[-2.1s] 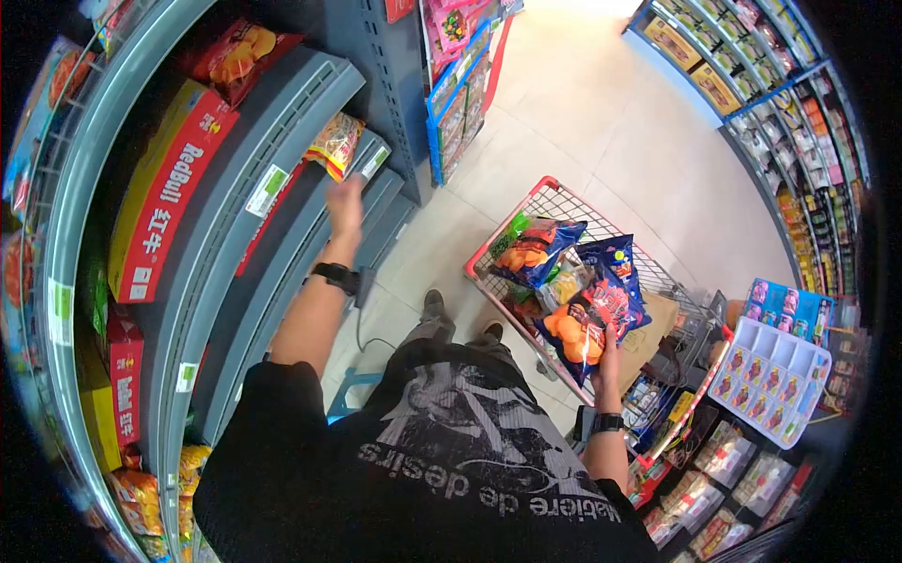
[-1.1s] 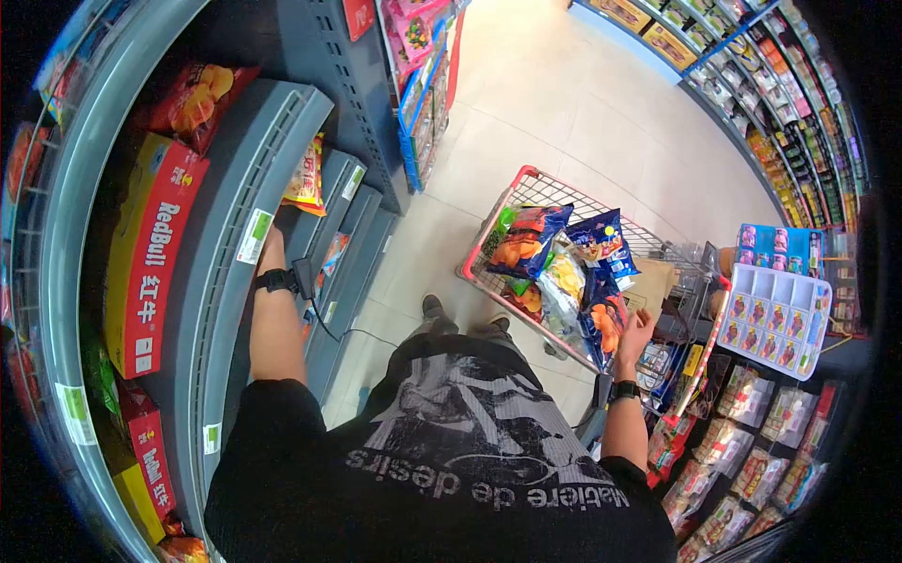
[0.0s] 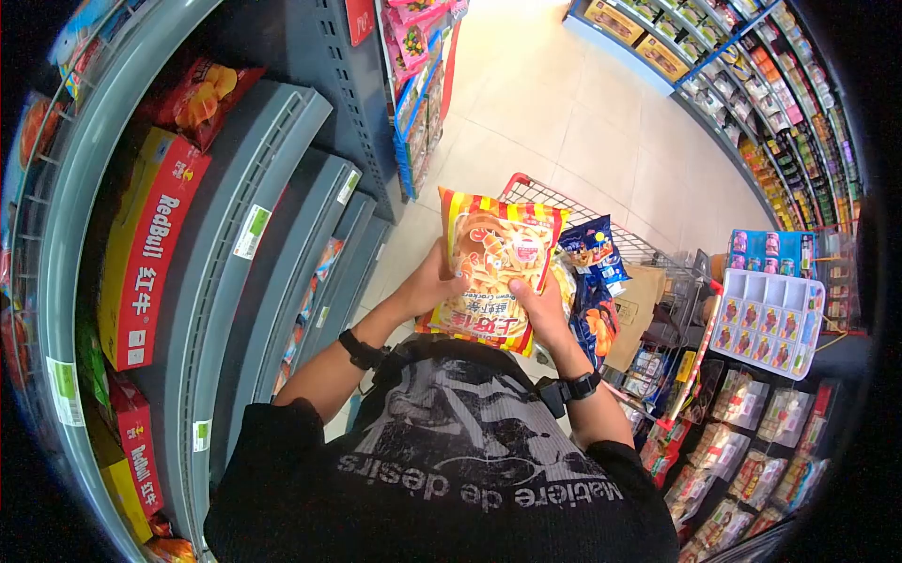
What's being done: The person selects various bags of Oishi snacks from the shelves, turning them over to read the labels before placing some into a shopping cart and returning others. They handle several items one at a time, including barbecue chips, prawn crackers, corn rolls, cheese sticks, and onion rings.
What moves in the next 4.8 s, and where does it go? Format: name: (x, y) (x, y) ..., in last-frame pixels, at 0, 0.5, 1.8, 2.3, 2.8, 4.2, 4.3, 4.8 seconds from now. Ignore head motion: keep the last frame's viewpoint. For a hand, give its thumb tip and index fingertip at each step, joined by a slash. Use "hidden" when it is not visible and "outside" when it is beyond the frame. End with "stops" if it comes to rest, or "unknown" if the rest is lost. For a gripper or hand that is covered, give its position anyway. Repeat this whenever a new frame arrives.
yellow and red striped prawn crackers bag: (492, 272) (501, 254) (498, 271) (496, 276) (492, 280) (585, 306) (594, 309) (613, 301)
left hand: (472, 283)/(466, 235) (472, 289)/(461, 238) (483, 274)/(472, 223) (484, 260)/(482, 237) (482, 251)/(488, 245) (569, 291)/(556, 283) (586, 300)/(575, 290) (569, 283)/(556, 273)
right hand: (512, 282)/(517, 259) (557, 274)/(540, 263) (523, 301)/(533, 256) (530, 270)/(522, 258) (528, 260)/(509, 260) (599, 305)/(582, 303) (606, 309)/(588, 307) (622, 299)/(614, 292)

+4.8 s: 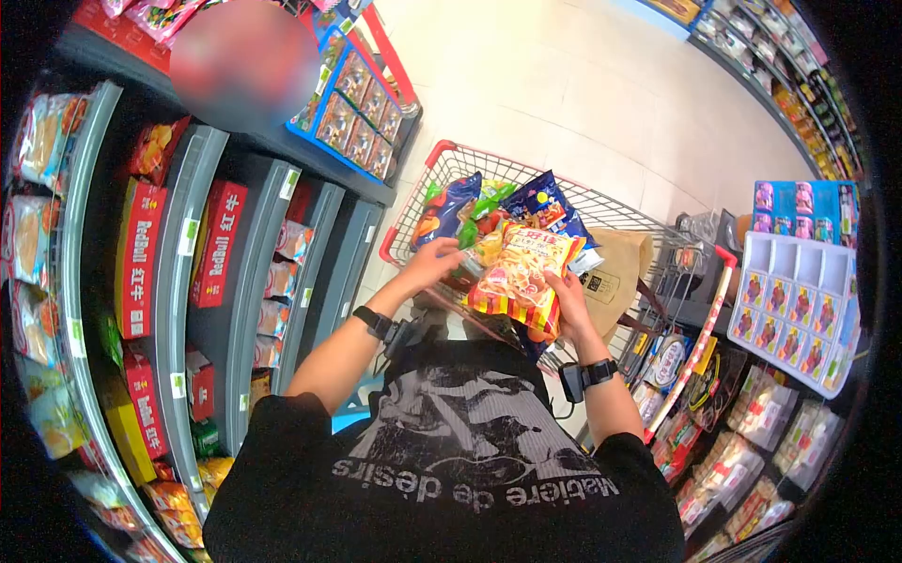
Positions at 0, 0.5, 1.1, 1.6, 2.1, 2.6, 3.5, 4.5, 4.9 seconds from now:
yellow and red striped prawn crackers bag: (524, 276) (557, 273) hidden hidden hidden hidden hidden hidden hidden
white corn rolls bag: (489, 248) (489, 248) (489, 248) (479, 259) (490, 266) (492, 265) (244, 448) (233, 468) (228, 463)
left hand: (461, 255)/(458, 244) (435, 276)/(436, 270) (353, 320)/(362, 294) outside/(170, 558) outside/(149, 545) (213, 557)/(204, 483) (244, 452)/(261, 425) (236, 476)/(225, 457) (227, 471)/(217, 457)
right hand: (547, 273)/(548, 265) (585, 267)/(574, 265) (517, 270)/(536, 245) (475, 276)/(483, 235) (493, 251)/(497, 246) (484, 250)/(480, 239) (259, 453)/(253, 457) (229, 457)/(225, 433) (235, 455)/(225, 430)

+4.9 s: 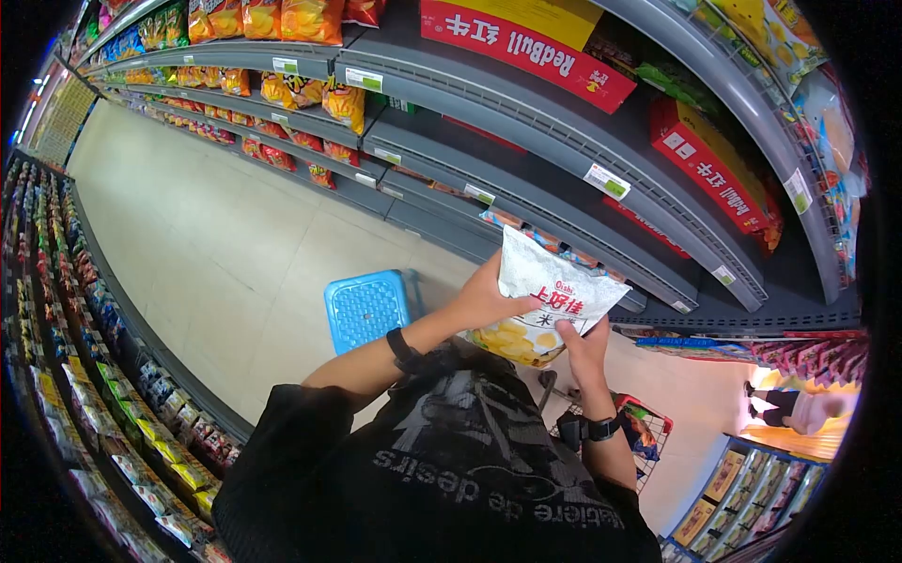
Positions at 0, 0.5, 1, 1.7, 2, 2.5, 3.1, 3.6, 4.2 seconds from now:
white corn rolls bag: (543, 300) (542, 311) (550, 308) (541, 286) (545, 303) (602, 332) (605, 342) (590, 312) (462, 213)
left hand: (539, 305)/(528, 251) (541, 292)/(532, 253) (536, 301)/(530, 263) (543, 305)/(533, 257) (536, 303)/(536, 280) (601, 349)/(591, 298) (616, 314)/(602, 311) (583, 300)/(564, 276) (455, 204)/(451, 192)
right hand: (558, 321)/(580, 295) (567, 323)/(575, 299) (582, 323)/(583, 301) (552, 338)/(582, 288) (596, 331)/(616, 294) (627, 348)/(636, 322) (638, 343)/(614, 337) (615, 320)/(607, 308) (503, 219)/(518, 197)

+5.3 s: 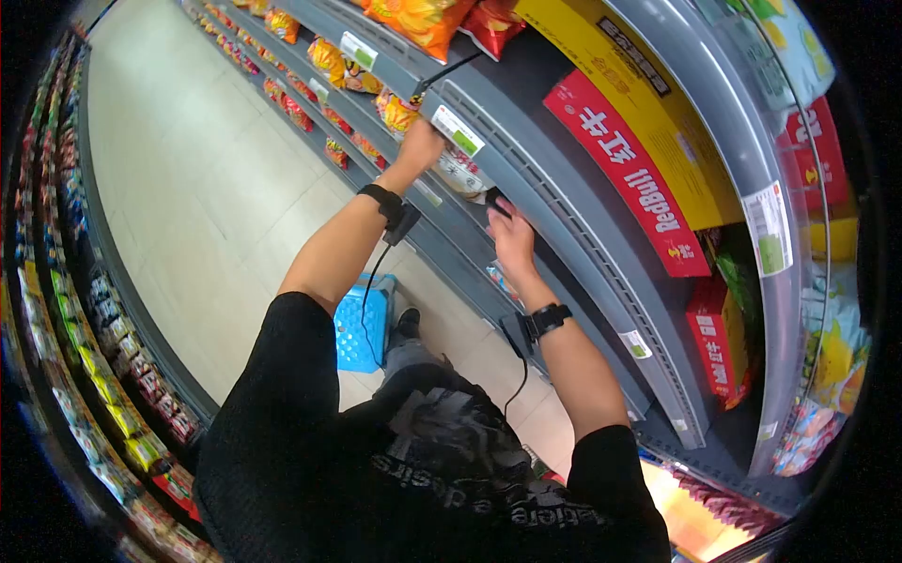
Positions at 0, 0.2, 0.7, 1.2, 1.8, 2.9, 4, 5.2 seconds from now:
white corn rolls bag: (459, 169) (457, 177) (472, 185) stops
dark blue barbecue chips bag: (554, 504) (554, 504) (554, 504) (554, 504) (554, 504) (540, 510) (555, 511) (530, 483)
left hand: (447, 132)/(443, 122) (457, 133)/(453, 114) (452, 135)/(435, 114) (505, 395)/(509, 393) (522, 465)/(522, 459) (512, 475)/(517, 472) (569, 505)/(559, 502) (543, 507)/(545, 471)
right hand: (493, 213)/(504, 194) (517, 281)/(519, 267) (572, 428)/(571, 422) (543, 504)/(538, 500) (554, 514)/(536, 508) (528, 536)/(522, 530) outside (547, 510)/(560, 490)

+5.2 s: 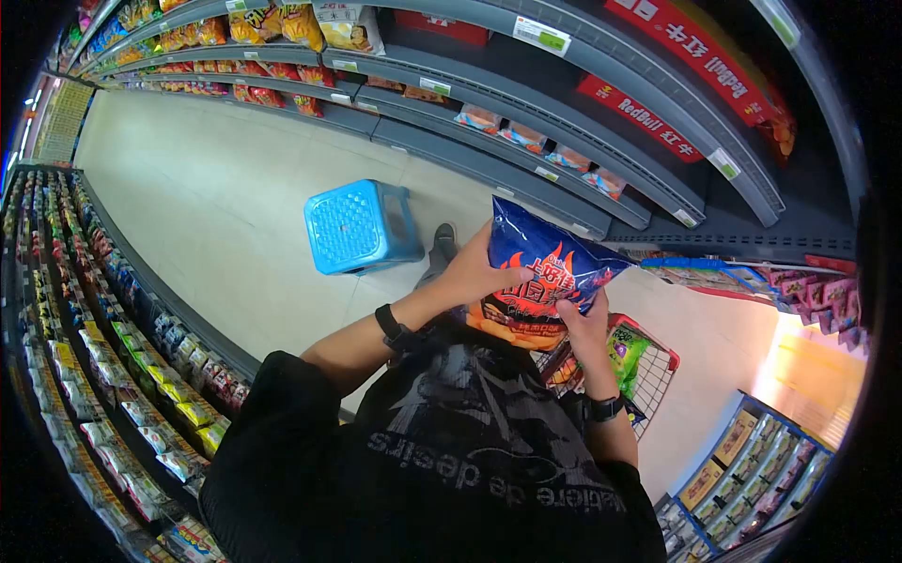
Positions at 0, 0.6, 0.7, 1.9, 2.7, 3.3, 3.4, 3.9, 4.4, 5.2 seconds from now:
dark blue barbecue chips bag: (537, 279) (487, 183) (486, 169) (487, 135) (483, 126) (469, 115) (478, 122) (535, 87) (552, 85) (554, 90)
left hand: (531, 275)/(517, 224) (472, 126)/(471, 123) (469, 116)/(466, 110) (465, 81)/(474, 100) (451, 82)/(457, 97) (463, 94)/(467, 92) (464, 95)/(477, 94) (510, 87)/(517, 48) (544, 71)/(537, 72) (546, 66)/(533, 50)
right hand: (558, 299)/(576, 271) (517, 160)/(516, 161) (513, 147)/(517, 147) (514, 103)/(512, 112) (502, 90)/(501, 100) (504, 103)/(519, 102) (518, 101)/(525, 109) (547, 91)/(559, 85) (603, 238)/(604, 230) (604, 379)/(602, 374)

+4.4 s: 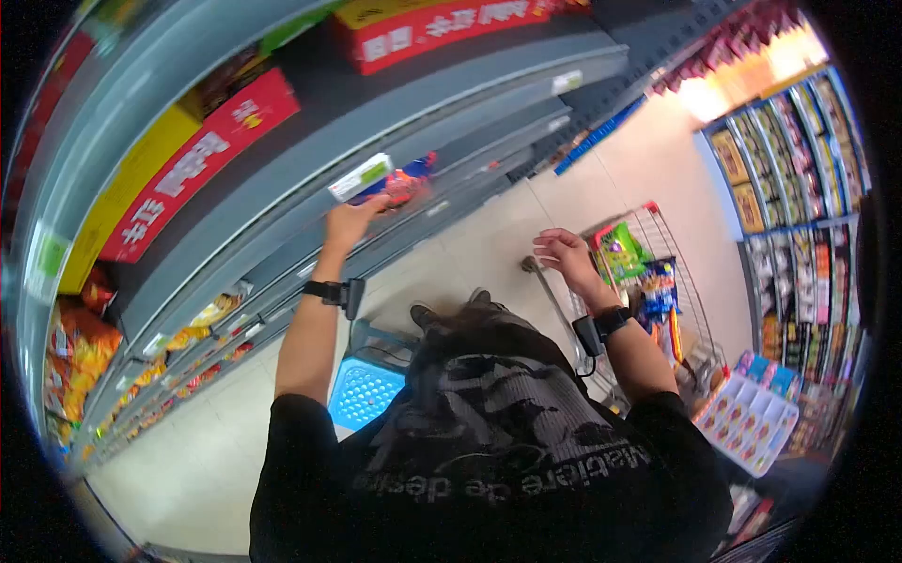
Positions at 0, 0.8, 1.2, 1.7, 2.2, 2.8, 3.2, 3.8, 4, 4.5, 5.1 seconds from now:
dark blue barbecue chips bag: (396, 186) (388, 170) (385, 159) stops
cream cheese sticks bag: hidden (596, 334) (596, 334) (596, 334) (595, 331) (621, 308) (660, 262) (614, 234) (596, 255) (600, 252) (613, 272)
left hand: (386, 193)/(375, 191) (367, 166)/(341, 162) (398, 192)/(381, 181) (506, 306)/(496, 302) (508, 317)/(500, 310) (539, 280)/(534, 273) (642, 276)/(641, 251) (650, 260)/(641, 228) (634, 270)/(623, 249) (635, 277)/(626, 256) (660, 250)/(649, 251)
right hand: (548, 243)/(541, 235) (632, 289)/(627, 287) (642, 281)/(639, 281) (633, 292)/(631, 290) (618, 295)/(616, 290) (664, 301)/(662, 302) (712, 274)/(712, 275) (677, 240)/(677, 241) (651, 253)/(649, 248) (660, 268)/(660, 261) (713, 251)/(716, 225)

